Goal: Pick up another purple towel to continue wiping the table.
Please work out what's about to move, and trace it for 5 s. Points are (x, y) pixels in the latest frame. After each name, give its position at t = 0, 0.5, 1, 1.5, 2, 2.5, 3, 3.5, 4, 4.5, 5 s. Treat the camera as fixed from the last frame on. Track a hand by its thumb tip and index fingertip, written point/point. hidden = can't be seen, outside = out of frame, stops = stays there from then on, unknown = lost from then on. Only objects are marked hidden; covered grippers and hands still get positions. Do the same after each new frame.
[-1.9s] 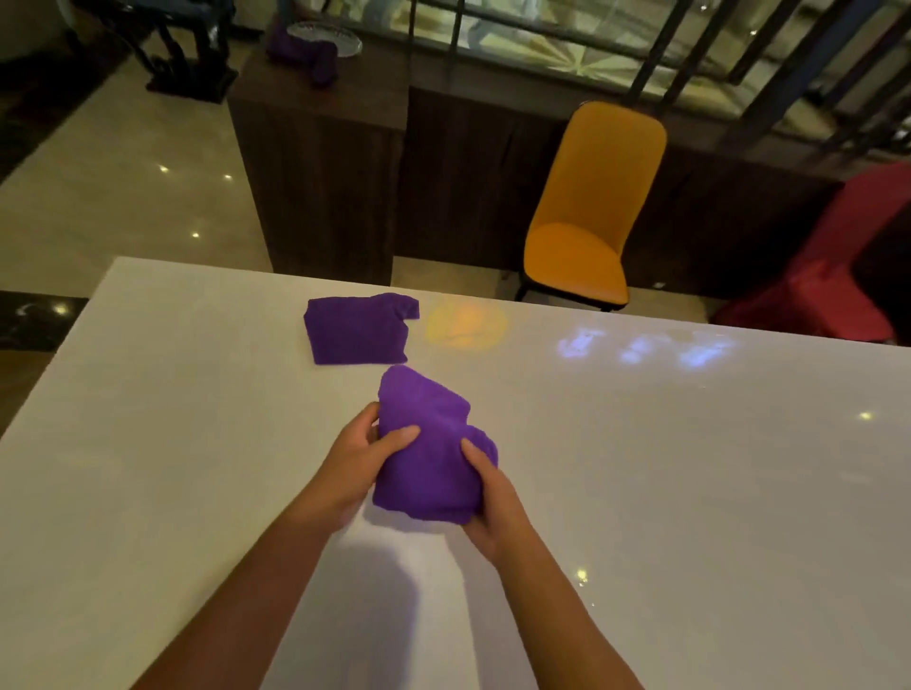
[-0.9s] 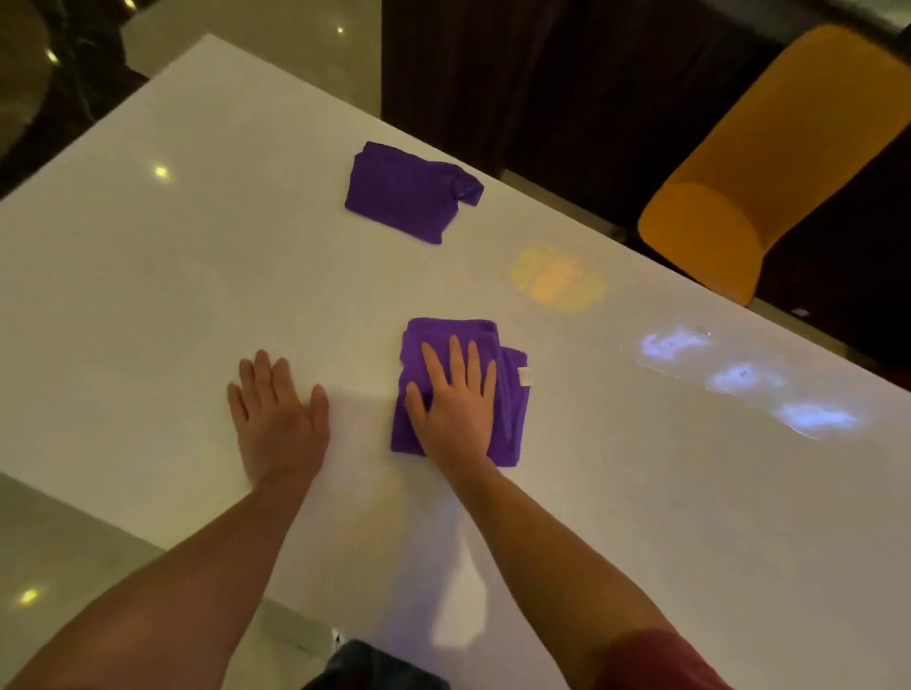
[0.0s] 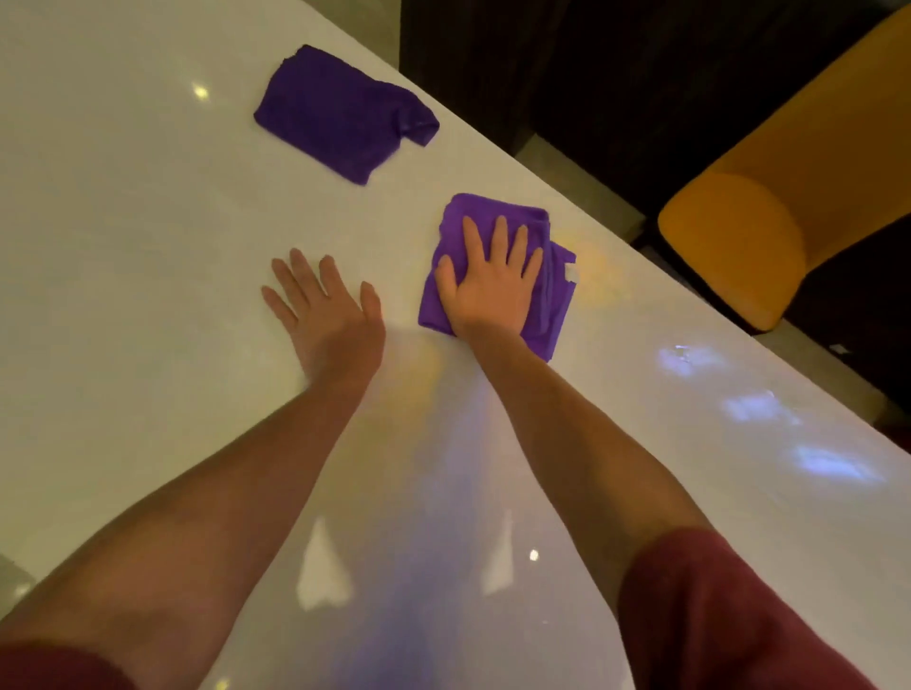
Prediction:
bright purple towel: (495, 276) (764, 464) (669, 445) outside (828, 609) (752, 617) (843, 610) outside outside outside outside
left hand: (362, 289)/(324, 267) (368, 293)/(323, 269) (553, 401)/(524, 364) (705, 467)/(656, 411) (733, 504)/(698, 455) (663, 531)/(618, 502) (592, 616)/(555, 558) (599, 616)/(557, 560) (676, 649)/(614, 593) (741, 689)/(697, 611) outside/(698, 609)
right hand: (450, 256)/(478, 225) (740, 430)/(771, 418) (630, 432)/(650, 394) (894, 502)/(903, 471) (796, 616)/(792, 559) (718, 635)/(718, 571) (804, 595)/(814, 548) outside outside outside outside

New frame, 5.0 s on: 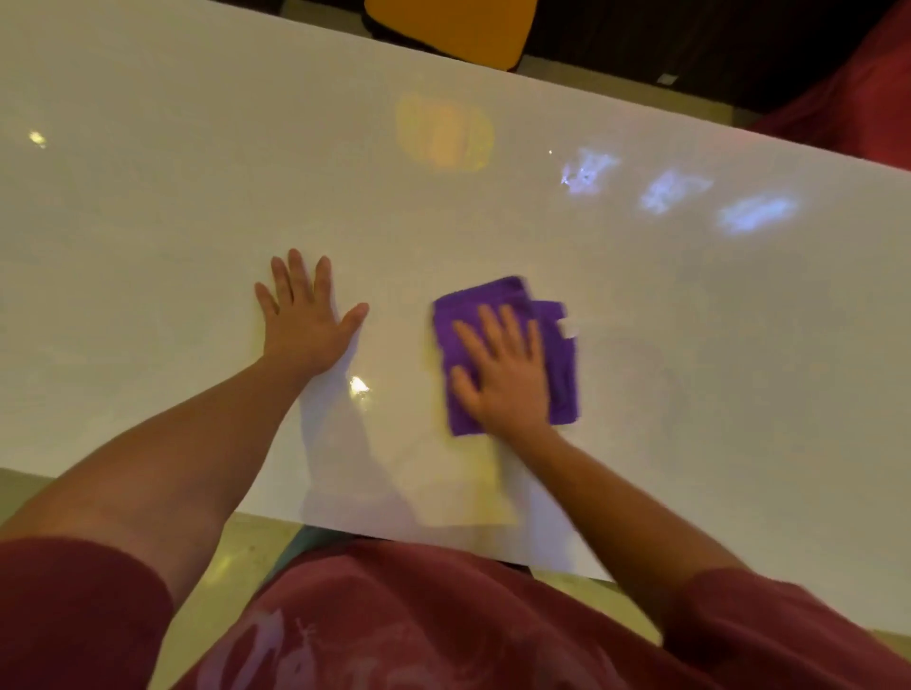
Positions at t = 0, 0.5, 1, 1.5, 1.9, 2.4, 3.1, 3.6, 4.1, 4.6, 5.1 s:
bright purple towel: (505, 357) (454, 422) (244, 332) (70, 264) outside outside (17, 138) (13, 315) (426, 339) (321, 148) (189, 225)
left hand: (359, 304)/(316, 261) (326, 283)/(297, 260) outside outside outside outside outside outside (158, 335)/(119, 321) (155, 327)/(108, 319) (146, 319)/(112, 322)
right hand: (460, 368)/(466, 324) (406, 439)/(411, 387) (193, 361)/(195, 312) (24, 282)/(36, 236) outside outside outside outside (385, 358)/(387, 313) (273, 148)/(295, 112) (138, 247)/(144, 209)

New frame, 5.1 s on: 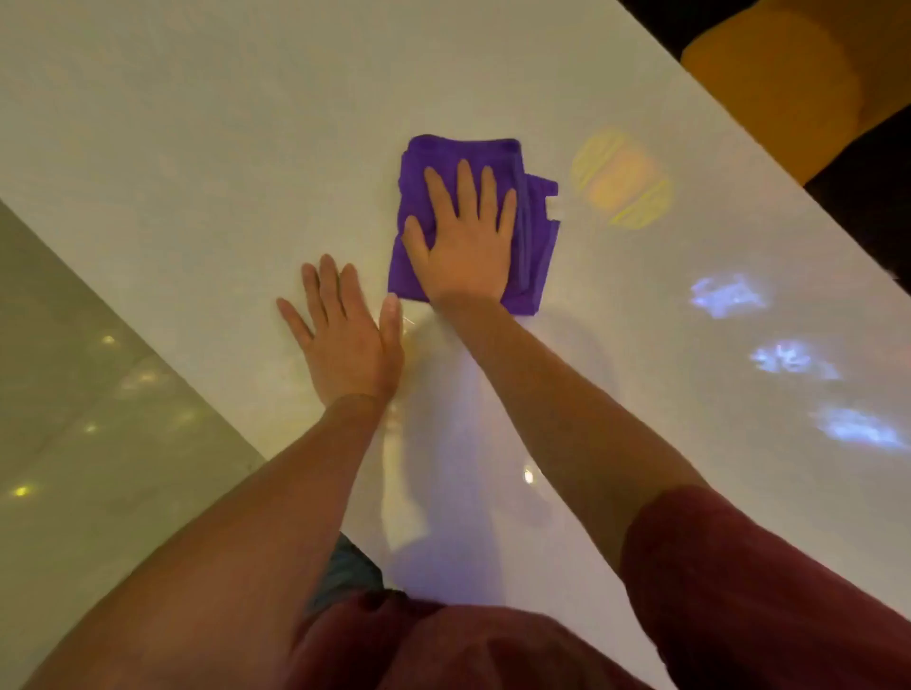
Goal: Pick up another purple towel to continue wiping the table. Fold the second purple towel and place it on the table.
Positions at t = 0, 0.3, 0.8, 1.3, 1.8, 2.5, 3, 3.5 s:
bright purple towel: (471, 225) (601, 492) (751, 572) (151, 357) outside outside outside outside
left hand: (382, 299)/(340, 274) (393, 302)/(335, 277) (516, 476)/(523, 449) (97, 326)/(65, 284) outside outside outside outside
right hand: (418, 222)/(438, 182) (549, 482)/(576, 433) (761, 540)/(776, 507) (202, 273)/(274, 273) outside outside outside outside

